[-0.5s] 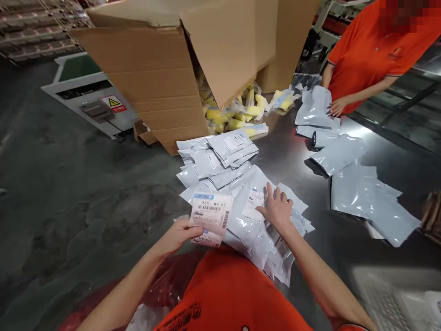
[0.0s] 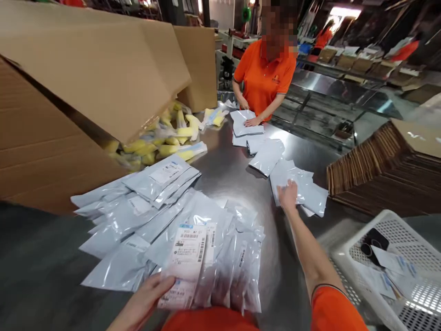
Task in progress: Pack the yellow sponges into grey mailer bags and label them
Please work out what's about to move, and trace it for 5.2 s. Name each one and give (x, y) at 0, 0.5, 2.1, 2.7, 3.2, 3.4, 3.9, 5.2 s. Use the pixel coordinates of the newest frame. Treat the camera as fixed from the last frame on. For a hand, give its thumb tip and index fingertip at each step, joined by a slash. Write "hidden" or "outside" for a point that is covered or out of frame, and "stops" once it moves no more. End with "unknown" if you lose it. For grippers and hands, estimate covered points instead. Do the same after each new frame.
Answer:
strip of shipping labels: (186, 262) (146, 273) (95, 309) (172, 250) (168, 246) (141, 258) (114, 321) (99, 292)
grey mailer bag: (284, 181) (239, 201) (204, 248) (204, 248) (204, 248) (204, 248) hidden hidden
grey mailer bag: (267, 156) (267, 156) (267, 156) (267, 156) (259, 156) (229, 167) (187, 229) (187, 229)
left hand: (177, 274)/(185, 276) (139, 291)/(150, 277) outside (170, 247)/(177, 252) (161, 250)/(166, 257) (132, 270)/(143, 269) outside outside/(89, 324)
right hand: (275, 187)/(278, 183) (246, 195)/(245, 191) (188, 228)/(193, 216) (227, 179)/(227, 173) (257, 167)/(256, 168) (235, 174)/(236, 178) (151, 263)/(153, 258) (193, 235)/(202, 213)

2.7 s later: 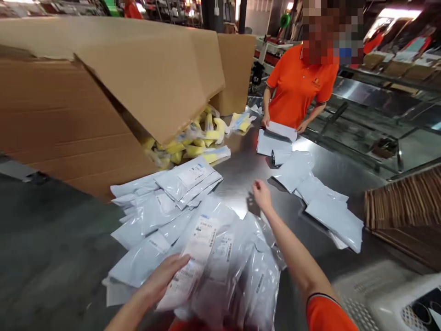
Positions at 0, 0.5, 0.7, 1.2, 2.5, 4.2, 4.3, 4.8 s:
strip of shipping labels: (193, 257) (190, 253) (165, 262) (137, 327) (127, 292) (180, 255) (159, 266) (179, 323)
grey mailer bag: (294, 170) (287, 168) (257, 178) (207, 236) (207, 236) (207, 236) (207, 236) hidden
grey mailer bag: (336, 221) (336, 221) (336, 221) (336, 221) (336, 221) (287, 220) (268, 252) outside
left hand: (192, 255)/(196, 260) (184, 257)/(186, 263) (157, 275)/(165, 273) outside outside/(115, 323) (181, 244)/(182, 236) (158, 254)/(160, 242) outside
right hand: (251, 189)/(251, 182) (284, 180)/(283, 180) (265, 188)/(265, 191) (177, 275)/(176, 265) (213, 244)/(223, 221) (285, 232)/(271, 215) (245, 273)/(228, 258) (206, 301)/(198, 266)

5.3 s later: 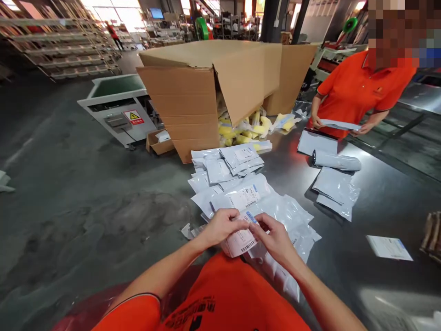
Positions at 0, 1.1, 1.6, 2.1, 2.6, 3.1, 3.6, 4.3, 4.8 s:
strip of shipping labels: (240, 239) (248, 214) (254, 206) (236, 203) (218, 201) (224, 208) (220, 222) (206, 196) (219, 198)
grey mailer bag: (276, 213) (280, 227) (284, 221) hidden hidden hidden hidden hidden hidden
grey mailer bag: (332, 184) (332, 184) (330, 186) (252, 180) (259, 218) (260, 227) stops
grey mailer bag: (339, 125) (339, 125) (339, 125) (281, 165) (238, 176) (238, 176) (238, 176) (244, 181) (249, 171)
left hand: (251, 223)/(237, 227) (257, 205)/(255, 210) (254, 206)/(254, 209) unknown
right hand: (248, 225)/(247, 229) (300, 206)/(298, 199) (329, 191)/(332, 185) (272, 189)/(263, 186) (275, 229)/(258, 218) (250, 222)/(250, 197) (228, 207)/(230, 213) (251, 171)/(255, 168) (241, 172)/(242, 170)

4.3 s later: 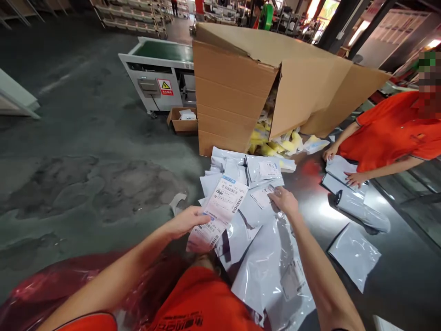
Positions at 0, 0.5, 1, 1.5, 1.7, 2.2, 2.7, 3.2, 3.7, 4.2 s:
strip of shipping labels: (219, 211) (233, 218) (233, 245) (230, 263) (222, 229) (245, 240) (276, 258) (249, 228) (243, 278) (236, 294)
grey mailer bag: (260, 202) (270, 194) stops
grey mailer bag: (354, 255) (354, 255) (354, 255) (354, 255) (354, 255) (354, 255) (362, 251) (307, 239) (286, 255) (286, 255)
white shipping label: hidden hidden hidden (316, 232) (300, 257) (298, 274) (298, 274) hidden hidden hidden
left hand: (212, 220)/(216, 221) (227, 224)/(227, 228) (237, 235)/(236, 226) (222, 268)/(219, 267) (214, 252)/(211, 251) (244, 255)/(234, 255) (277, 263)/(271, 267) (249, 234)/(241, 237) (225, 303)/(233, 293) (253, 275)/(239, 271)
right hand: (271, 193)/(275, 190) (261, 192)/(262, 188) (241, 231)/(242, 236) (342, 238)/(339, 232) (311, 250)/(309, 243) (254, 264)/(263, 244) (351, 262)/(356, 255) (314, 276)/(307, 259) (270, 261)/(266, 245) (265, 275)/(261, 275)

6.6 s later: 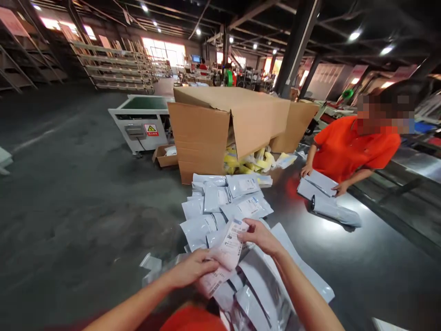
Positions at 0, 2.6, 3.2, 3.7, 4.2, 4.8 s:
strip of shipping labels: (224, 253) (231, 247) (222, 245) (214, 243) (163, 258) (140, 294)
grey mailer bag: (321, 182) (321, 182) (339, 241) (265, 212) (247, 221) (247, 221)
white shipping label: hidden (362, 255) (328, 252) (263, 214) hidden hidden
left hand: (221, 266)/(226, 257) (233, 242)/(230, 252) unknown
right hand: (239, 234)/(240, 231) (375, 253)/(377, 256) (332, 248)/(355, 254) (272, 214)/(276, 209) (187, 239)/(195, 212) (148, 285)/(151, 292)

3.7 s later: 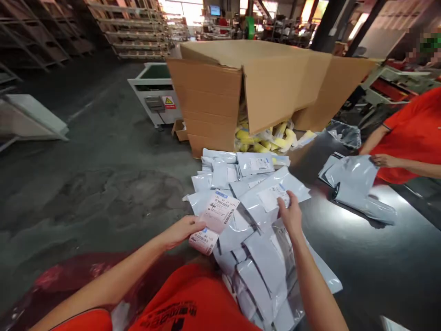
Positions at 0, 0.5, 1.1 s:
strip of shipping labels: (215, 219) (167, 225) (149, 250)
grey mailer bag: (274, 196) (254, 202) (254, 202)
left hand: (208, 228)/(210, 233) (158, 238)/(166, 240) (157, 242)/(157, 248)
right hand: (282, 199)/(289, 193) (184, 213)/(196, 188) (153, 245)/(157, 251)

